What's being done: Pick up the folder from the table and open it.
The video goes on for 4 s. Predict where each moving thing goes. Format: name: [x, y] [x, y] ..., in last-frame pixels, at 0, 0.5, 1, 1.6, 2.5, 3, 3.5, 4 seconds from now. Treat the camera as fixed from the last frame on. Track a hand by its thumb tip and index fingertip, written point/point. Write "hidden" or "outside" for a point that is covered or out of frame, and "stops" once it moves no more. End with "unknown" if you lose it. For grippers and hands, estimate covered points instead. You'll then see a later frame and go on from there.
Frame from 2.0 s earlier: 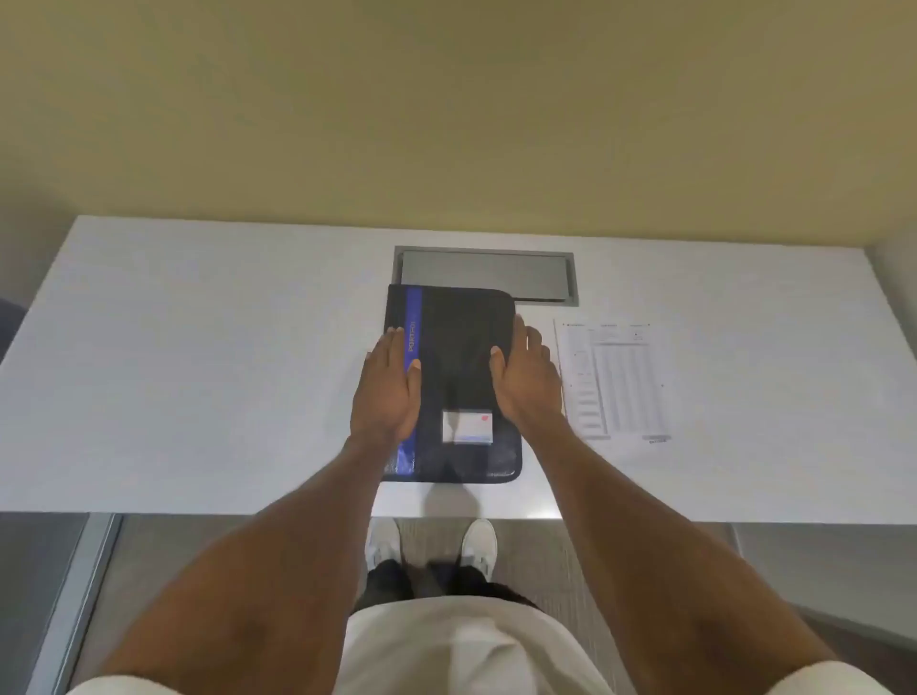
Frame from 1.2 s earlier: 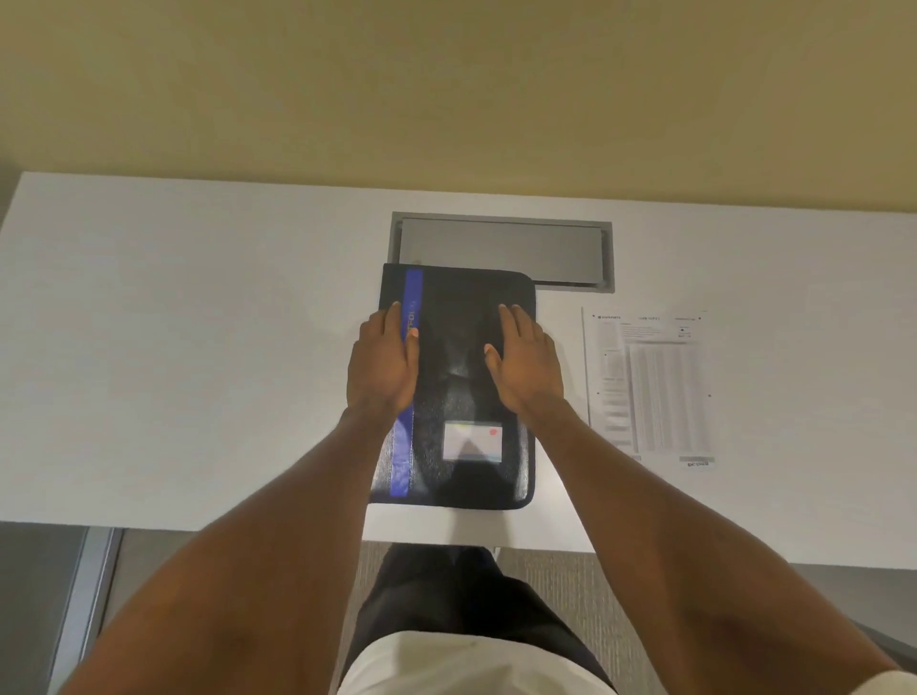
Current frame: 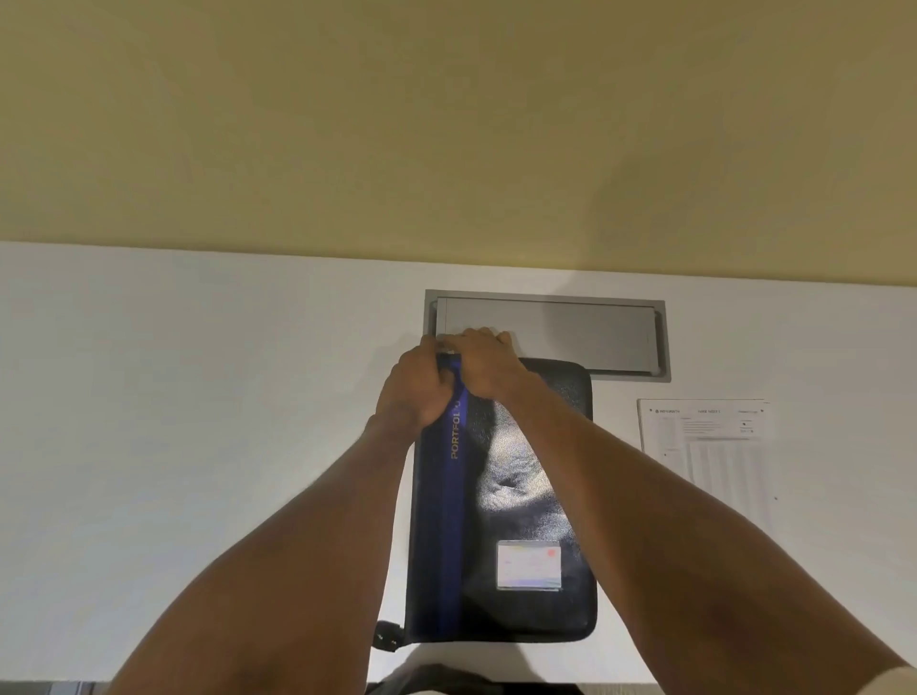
left hand: [443, 367]/[440, 354] [446, 368]/[438, 358] [451, 369]/[434, 353] [451, 372]/[433, 357] [449, 370]/[429, 359] [571, 605]/[556, 511] [547, 637]/[545, 538] [545, 642]/[542, 548]
right hand: [467, 363]/[440, 336] [476, 349]/[461, 353] [523, 358]/[512, 358] [601, 366]/[591, 369] [615, 472]/[606, 468] [620, 461]/[605, 460] [617, 471]/[602, 469] [616, 570]/[606, 566]

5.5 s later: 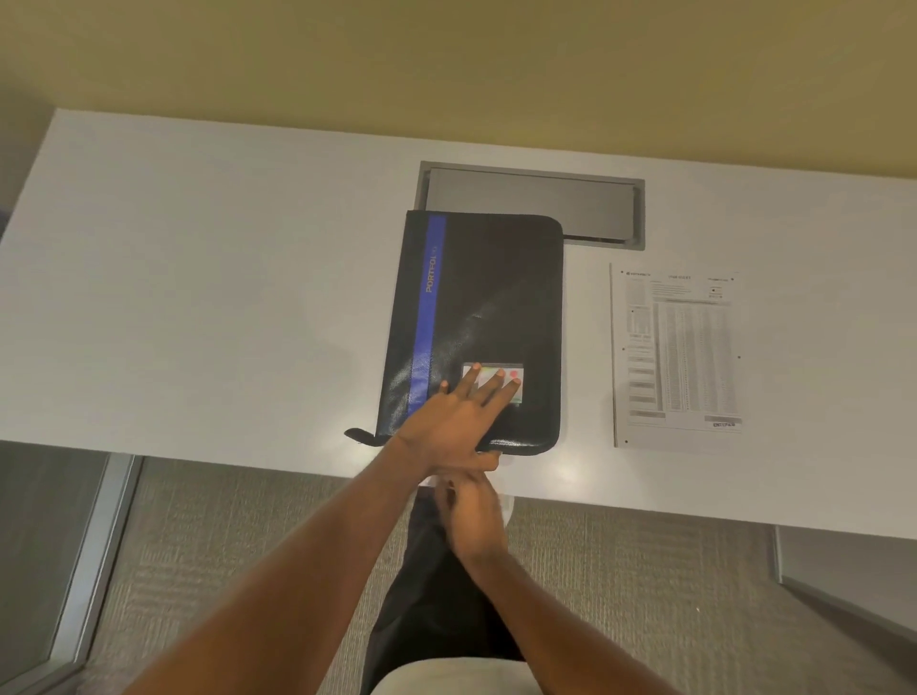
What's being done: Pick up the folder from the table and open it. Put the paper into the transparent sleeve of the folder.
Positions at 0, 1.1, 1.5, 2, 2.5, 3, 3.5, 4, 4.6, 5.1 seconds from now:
black zip portfolio folder with blue stripe: [476, 330] [460, 315] [393, 326] [386, 334] [389, 336] [380, 326] stops
left hand: [499, 455]/[509, 379] [408, 258]/[421, 210] [274, 241]/[274, 204] [259, 316]/[237, 271] [268, 324]/[258, 295] [341, 287]/[340, 274] [606, 330]/[594, 306] [657, 366]/[624, 339] [658, 345]/[633, 360] [643, 341]/[644, 331]
right hand: [445, 481]/[442, 478] [411, 323]/[405, 287] [451, 345]/[472, 303] [467, 372]/[478, 316] [469, 369]/[477, 314] [523, 332]/[545, 279] [702, 346]/[734, 309] [749, 379]/[764, 350] [741, 379]/[757, 356] [757, 350]/[775, 340]

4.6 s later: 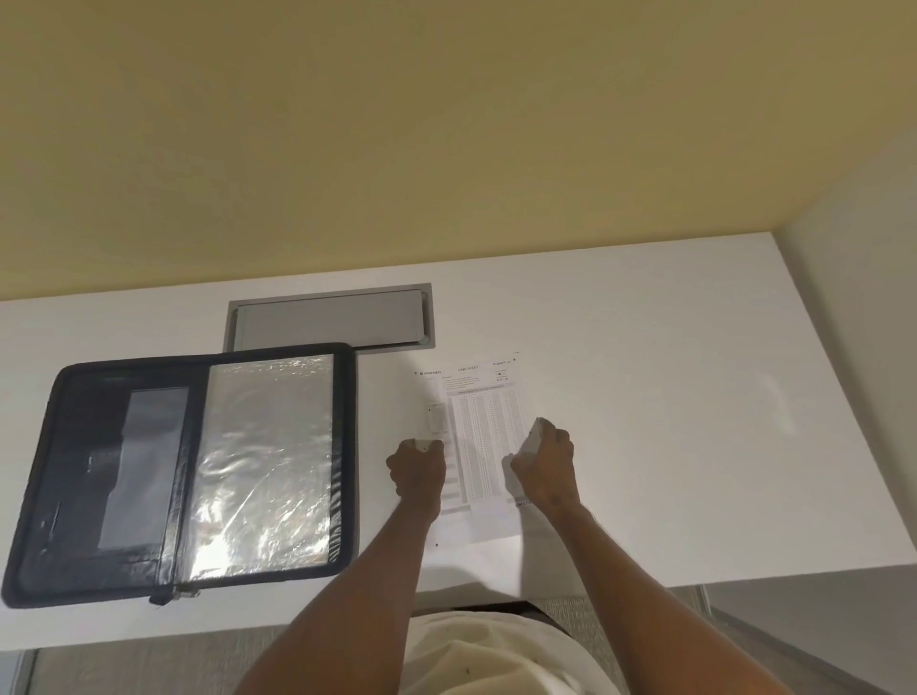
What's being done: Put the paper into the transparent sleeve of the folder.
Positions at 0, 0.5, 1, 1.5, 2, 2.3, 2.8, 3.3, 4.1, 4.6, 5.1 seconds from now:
white printed paper: [474, 449] [467, 442] [454, 436] [458, 430] [470, 439] [462, 428] [386, 451] [324, 421] [321, 379] [313, 338] [203, 259]
left hand: [442, 442]/[431, 456] [412, 447]/[417, 435] [385, 434]/[396, 419] [416, 435]/[416, 409] [434, 444]/[426, 421] [432, 446]/[424, 418] [315, 463]/[328, 450] [203, 385]/[211, 374] [220, 377]/[223, 374] [243, 378]/[247, 370] [240, 390]/[248, 381]
right hand: [514, 462]/[533, 434] [516, 435]/[545, 417] [496, 427]/[487, 408] [503, 441]/[498, 434] [495, 451]/[499, 434] [490, 446]/[490, 431] [415, 444]/[412, 428] [348, 418]/[348, 411] [338, 384]/[340, 381] [329, 344]/[335, 343] [245, 260]/[238, 271]

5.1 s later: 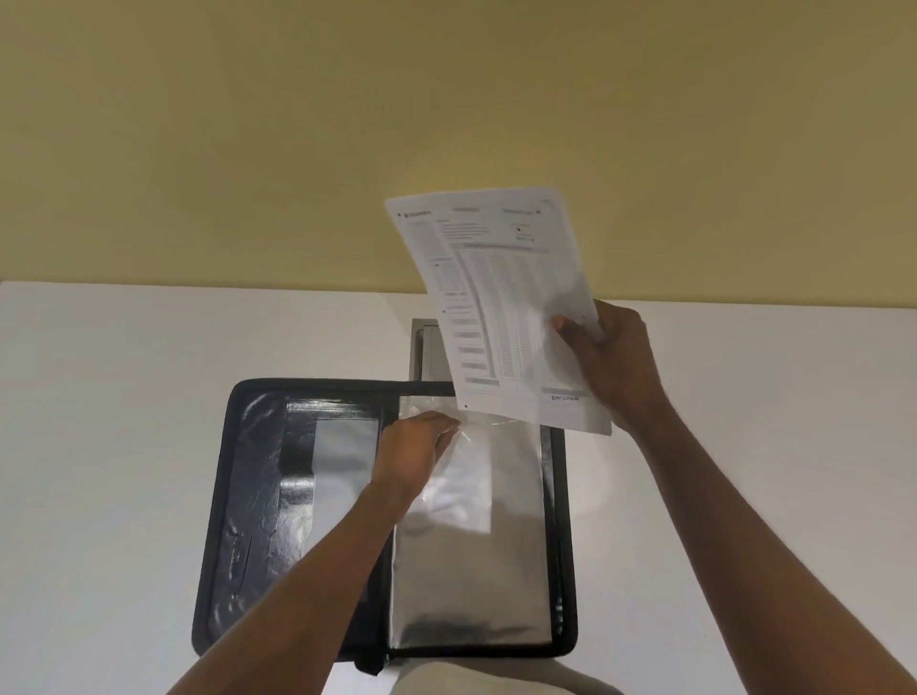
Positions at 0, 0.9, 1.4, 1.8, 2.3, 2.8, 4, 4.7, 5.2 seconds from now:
white printed paper: [502, 308] [455, 338] [449, 344] [448, 344] [447, 346] [453, 350] [465, 406] [465, 443] [467, 472]
left hand: [450, 434]/[458, 424] [499, 442]/[497, 438] [533, 440]/[526, 445] [528, 456]/[525, 453] [523, 455]/[529, 437] [519, 452]/[528, 441] [534, 416]/[537, 412] [533, 415]/[533, 419] [536, 414]/[532, 420]
right hand: [559, 319]/[563, 336] [489, 335]/[488, 323] [480, 336]/[478, 323] [475, 337]/[476, 323] [476, 340]/[479, 328] [483, 347]/[484, 341] [529, 395]/[531, 394] [530, 394]/[530, 389] [526, 381]/[518, 381]

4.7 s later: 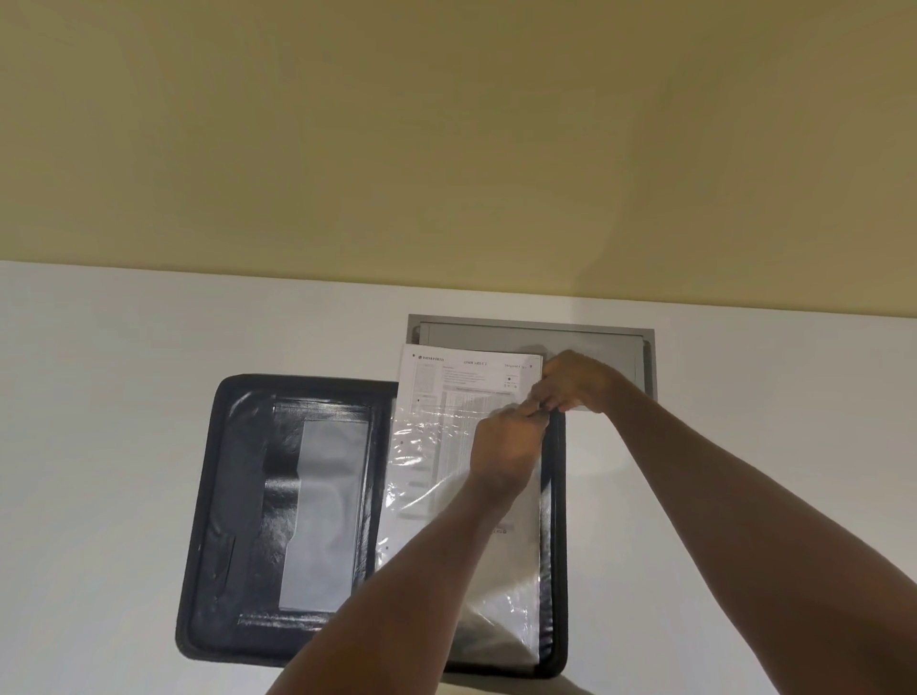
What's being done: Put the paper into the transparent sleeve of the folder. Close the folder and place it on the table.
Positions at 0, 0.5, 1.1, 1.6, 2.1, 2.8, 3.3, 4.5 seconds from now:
white printed paper: [463, 446] [463, 477] [464, 495] [463, 519] [475, 543] stops
left hand: [535, 425]/[534, 429] [538, 425]/[533, 431] [536, 428]/[535, 431] [516, 439]/[527, 433] [494, 440]/[494, 437] [436, 457]/[449, 415] [341, 445]/[342, 405] [214, 462]/[193, 454]
right hand: [532, 403]/[533, 396] [529, 389]/[520, 388] [489, 378]/[508, 395] [485, 387]/[500, 403] [522, 417]/[524, 412] [501, 484]/[501, 457] [475, 612]/[476, 561] [524, 624]/[546, 574]

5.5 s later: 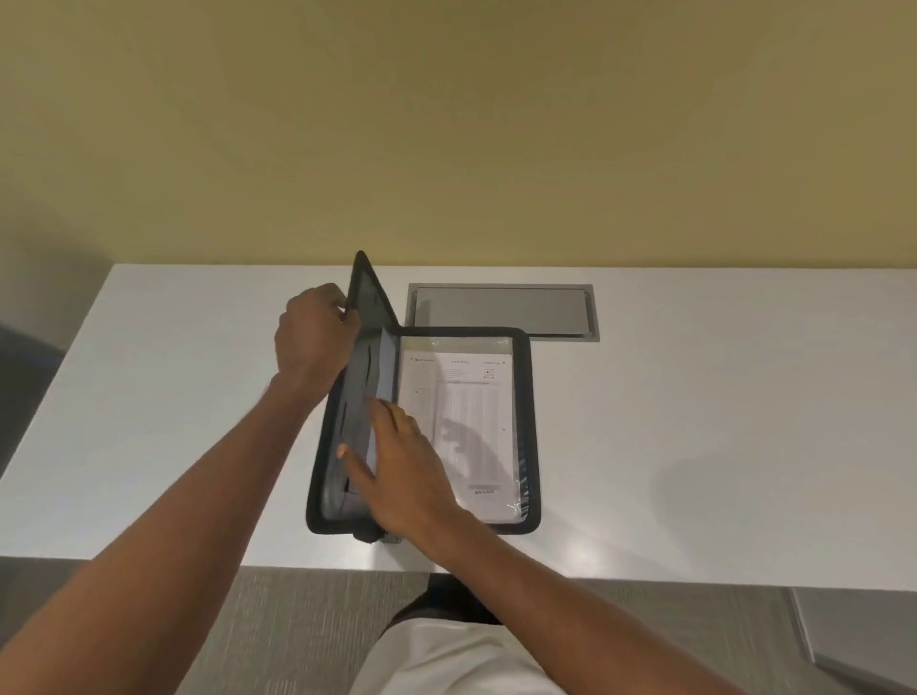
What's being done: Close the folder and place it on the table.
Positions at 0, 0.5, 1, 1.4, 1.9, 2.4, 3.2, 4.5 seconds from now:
black zip portfolio folder with blue stripe: [415, 426] [457, 424] [464, 425] stops
left hand: [344, 316]/[346, 316] [408, 402]/[413, 381] [432, 486]/[434, 432] [436, 483]/[439, 434] [382, 499]/[389, 479] [382, 542]/[385, 537] [386, 540]/[386, 551] [406, 537]/[410, 491]
right hand: [343, 443]/[371, 393] [449, 448]/[461, 399] [520, 474]/[531, 430] [507, 498]/[530, 453] [461, 510]/[463, 490] [405, 551]/[407, 545] [392, 540]/[401, 548] [535, 540]/[537, 543]

